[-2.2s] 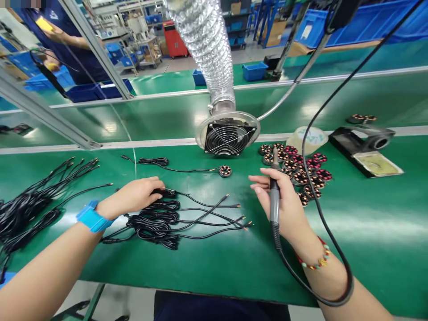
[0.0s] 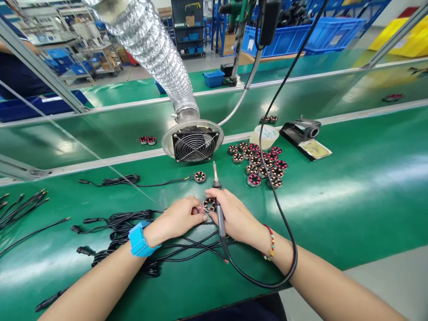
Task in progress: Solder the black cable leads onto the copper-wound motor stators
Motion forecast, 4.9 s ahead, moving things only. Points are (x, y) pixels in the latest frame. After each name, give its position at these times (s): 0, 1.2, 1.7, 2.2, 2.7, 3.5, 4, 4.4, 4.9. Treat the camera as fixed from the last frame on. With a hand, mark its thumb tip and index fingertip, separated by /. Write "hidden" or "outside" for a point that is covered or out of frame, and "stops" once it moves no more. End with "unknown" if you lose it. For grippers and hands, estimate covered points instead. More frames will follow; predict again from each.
soldering iron: (219, 210) (225, 212) (225, 211) (221, 211) (221, 212) (236, 203) (236, 205) (235, 206) (233, 210)
copper-wound stator: (210, 205) (213, 204) (213, 204) (211, 205) (211, 205) (216, 199) stops
left hand: (207, 215)/(201, 218) (204, 207)/(208, 208) (205, 209)/(202, 214) (198, 193)/(196, 200) (200, 193)/(199, 200) (204, 209)/(201, 212) (207, 208)/(202, 213) (205, 198)/(203, 203) (210, 207)/(208, 213)
right hand: (215, 212)/(204, 194) (215, 211)/(208, 193) (213, 209)/(210, 191) (211, 211)/(206, 192) (213, 211)/(204, 194) (224, 199)/(219, 182) (219, 203)/(223, 183) (216, 204)/(220, 184) (216, 207)/(219, 191)

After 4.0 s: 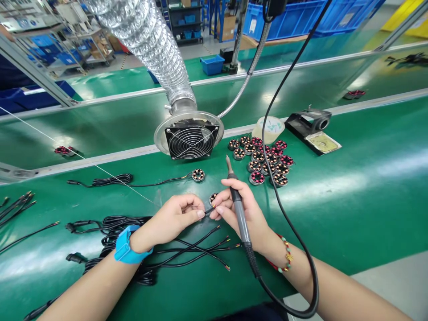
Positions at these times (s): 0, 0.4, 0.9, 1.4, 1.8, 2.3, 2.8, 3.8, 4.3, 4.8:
soldering iron: (239, 210) (237, 210) (236, 216) (234, 209) (257, 213) (234, 216) (242, 211) (257, 217) (251, 213) (222, 212)
bundled black cable: (122, 222) (122, 222) (121, 223) (115, 221) (115, 220) (115, 219) (114, 219) (115, 220) (115, 219) (112, 221)
copper-wound stator: (215, 200) (215, 200) (215, 200) (216, 200) (218, 205) (219, 208) (209, 199) (209, 197) (209, 199) (207, 202)
left hand: (206, 211)/(201, 216) (203, 200)/(202, 206) (209, 211)/(207, 217) (201, 207)/(198, 213) (202, 206)/(200, 212) (200, 206)/(199, 213) (198, 206)/(197, 212) stops
right hand: (219, 207)/(223, 184) (215, 208)/(220, 186) (216, 211)/(219, 194) (222, 203)/(220, 183) (230, 195)/(224, 177) (219, 214)/(217, 193) (224, 200)/(215, 181) (230, 209)/(228, 208) (224, 206)/(218, 189) (212, 201)/(200, 192)

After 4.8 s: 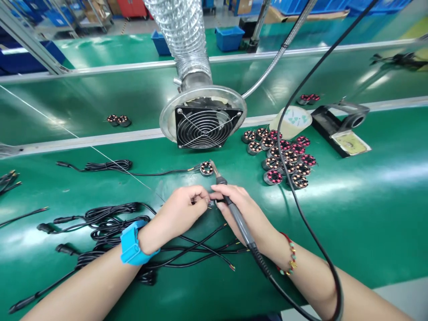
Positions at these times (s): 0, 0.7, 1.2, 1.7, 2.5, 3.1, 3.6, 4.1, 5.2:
soldering iron: (235, 214) (275, 219) (309, 202) (322, 190) outside outside outside outside (319, 213)
copper-wound stator: (217, 201) (226, 203) stops
pair of copper-wound stators: (118, 120) (118, 120) (103, 124) (92, 127) (264, 175) stops
pair of pink-wound stators: (309, 99) (309, 99) (309, 99) (309, 99) (309, 99) (269, 101) (294, 88) (256, 160) (254, 167)
left hand: (206, 200)/(206, 208) (192, 178)/(195, 185) unknown
right hand: (223, 200)/(211, 189) (252, 200)/(246, 185) (279, 188)/(279, 170) (301, 171)/(302, 154) outside outside outside outside (290, 189)/(289, 173)

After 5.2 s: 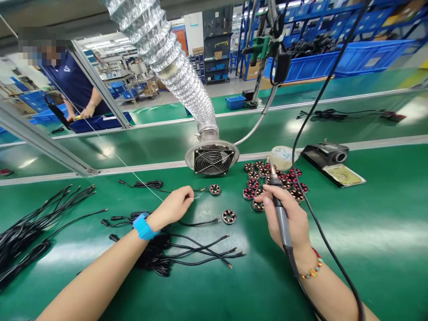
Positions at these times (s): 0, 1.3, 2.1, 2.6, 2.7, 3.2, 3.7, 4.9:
soldering iron: (281, 214) (238, 222) (272, 230) (272, 262) (271, 262) (270, 260) (268, 255) (234, 225)
bundled black cable: (139, 217) (150, 212) stops
left hand: (191, 198)/(193, 202) (213, 218)/(212, 223) (213, 219)/(215, 225) (213, 219)/(216, 225) (214, 219)/(215, 225) (213, 219)/(215, 223) (214, 218)/(215, 223) (217, 214)/(215, 217)
right hand: (264, 199)/(260, 187) (225, 219)/(221, 204) (243, 212)/(238, 195) (248, 248)/(249, 240) (247, 247)/(248, 240) (248, 247)/(249, 239) (246, 243)/(247, 232) (227, 217)/(218, 206)

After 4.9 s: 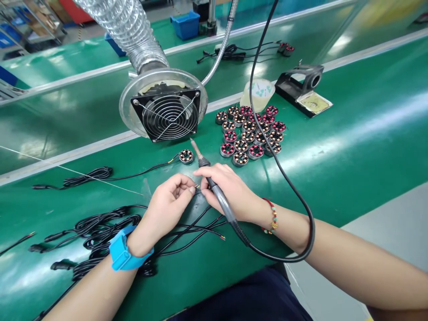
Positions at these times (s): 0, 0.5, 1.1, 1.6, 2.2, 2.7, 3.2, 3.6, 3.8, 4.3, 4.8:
soldering iron: (218, 193) (221, 190) (222, 192) (229, 192) (268, 225) (268, 226) (245, 206) (215, 192) (219, 189) (218, 189) (212, 189)
bundled black cable: (99, 222) (96, 223) (100, 219) (101, 219) (118, 203) (119, 204) (108, 206) (85, 207) (68, 209) (83, 182) (38, 219)
copper-wound stator: hidden hidden (207, 184) (206, 184) (207, 183) (207, 183) (206, 183) (203, 184) (206, 181) (206, 182) (199, 188)
right hand: (207, 187)/(193, 177) (206, 187)/(195, 173) (208, 187)/(193, 177) (212, 184)/(194, 171) (235, 213)/(232, 207) (232, 215)/(229, 207) (217, 193)/(202, 182) (209, 188)/(191, 181) (210, 186)/(193, 173) (206, 187)/(192, 174) (202, 181)/(189, 173)

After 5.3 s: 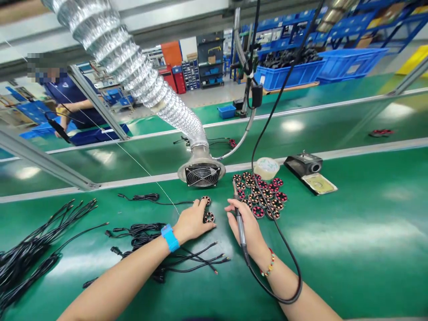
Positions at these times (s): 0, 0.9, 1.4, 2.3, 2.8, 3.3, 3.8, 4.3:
soldering iron: (239, 223) hidden hidden (232, 229) (227, 238) (247, 222) (265, 232) (271, 233)
bundled black cable: (144, 228) (155, 194) (159, 183) (143, 160) stops
copper-wound stator: (209, 218) hidden hidden (164, 170) stops
black cable with stator attached: (148, 197) (158, 188) (163, 183) (142, 158) stops
bundled black cable: (142, 240) (142, 240) (142, 240) (142, 240) (151, 259) (153, 249) (159, 223) (156, 211)
bundled black cable: hidden hidden (140, 242) (140, 242) (146, 247) (151, 252) (153, 228) (157, 227)

